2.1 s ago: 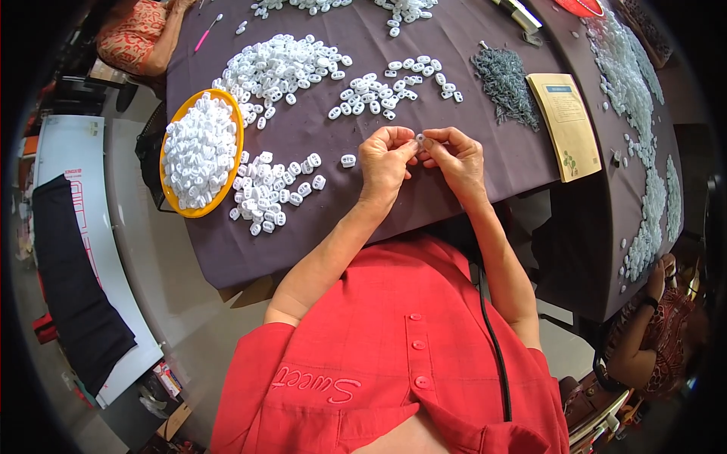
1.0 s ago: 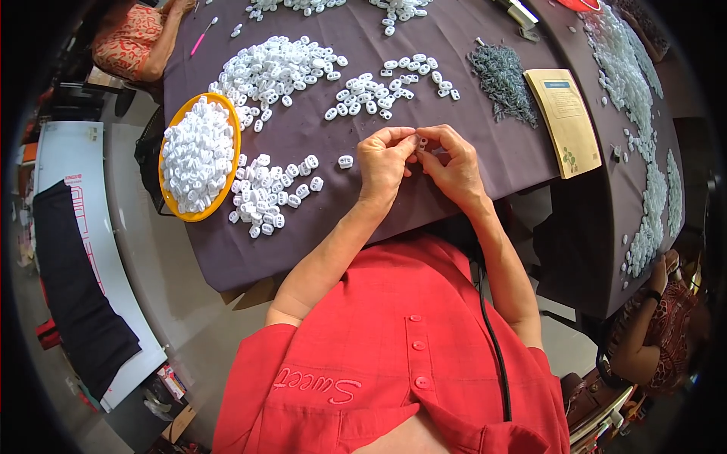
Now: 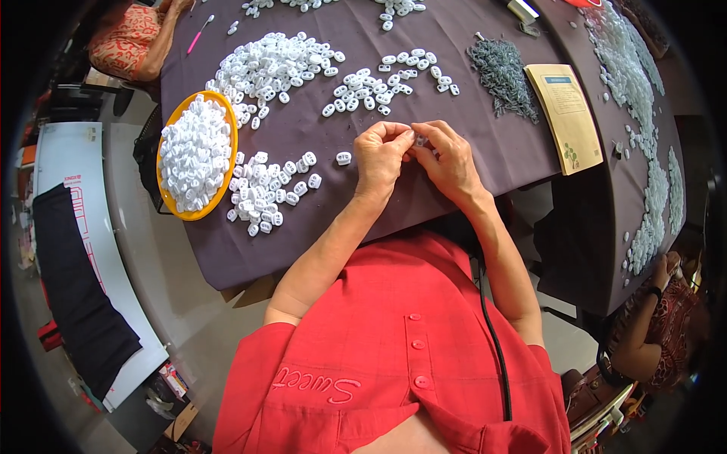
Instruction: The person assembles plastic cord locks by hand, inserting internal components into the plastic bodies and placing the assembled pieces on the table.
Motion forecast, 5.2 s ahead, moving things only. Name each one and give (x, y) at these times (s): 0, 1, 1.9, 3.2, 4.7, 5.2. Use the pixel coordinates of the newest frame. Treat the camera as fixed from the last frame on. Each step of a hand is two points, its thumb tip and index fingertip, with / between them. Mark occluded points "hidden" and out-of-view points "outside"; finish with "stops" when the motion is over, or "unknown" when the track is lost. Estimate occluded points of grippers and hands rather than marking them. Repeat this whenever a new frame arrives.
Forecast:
white plastic cord lock: (420, 141) (419, 145) (418, 143) (374, 154) hidden hidden
handful of white cord locks: (259, 192) (259, 192) (259, 192) (259, 192) (238, 134) (182, 145)
left hand: (411, 130)/(411, 130) (413, 136)/(414, 137) (413, 136)/(413, 138) (355, 165)/(355, 157) (244, 150)/(234, 137) (164, 151)/(162, 140)
right hand: (417, 146)/(419, 128) (420, 153)/(417, 136) (417, 150)/(417, 135) (383, 153)/(378, 145) (254, 154)/(250, 146) (183, 153)/(176, 143)

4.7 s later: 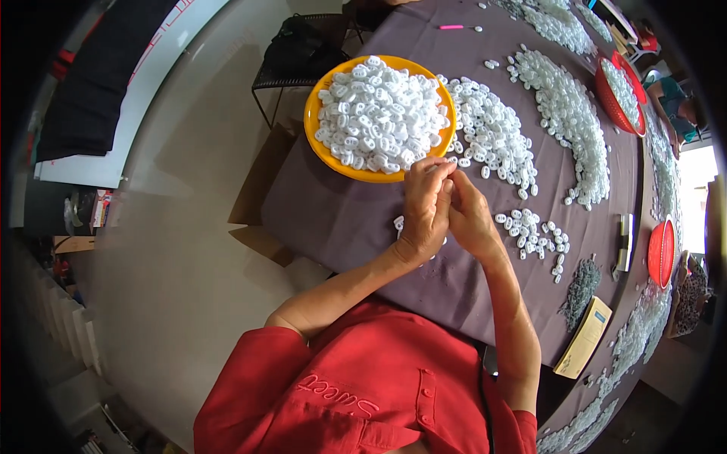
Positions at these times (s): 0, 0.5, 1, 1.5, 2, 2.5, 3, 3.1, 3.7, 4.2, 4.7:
handful of white cord locks: (450, 162) (392, 98) (383, 115) hidden hidden hidden hidden hidden hidden hidden hidden
left hand: (447, 182)/(451, 165) (383, 84)/(389, 73) (368, 90)/(376, 79) (358, 122)/(367, 114) (430, 263)/(409, 205) (427, 255)/(407, 185) (425, 259)/(406, 189) (422, 256)/(406, 190) (430, 218)/(428, 192) (447, 179)/(452, 158) (397, 87)/(399, 72)
right hand: (439, 187)/(438, 175) (382, 103)/(384, 86) (387, 102)/(378, 88) (459, 150)/(455, 139) (426, 175)/(436, 168) (417, 206)/(416, 189) (425, 199)/(420, 181) (430, 216)/(424, 192) (429, 221)/(432, 191) (440, 185)/(441, 167) (396, 98)/(397, 86)

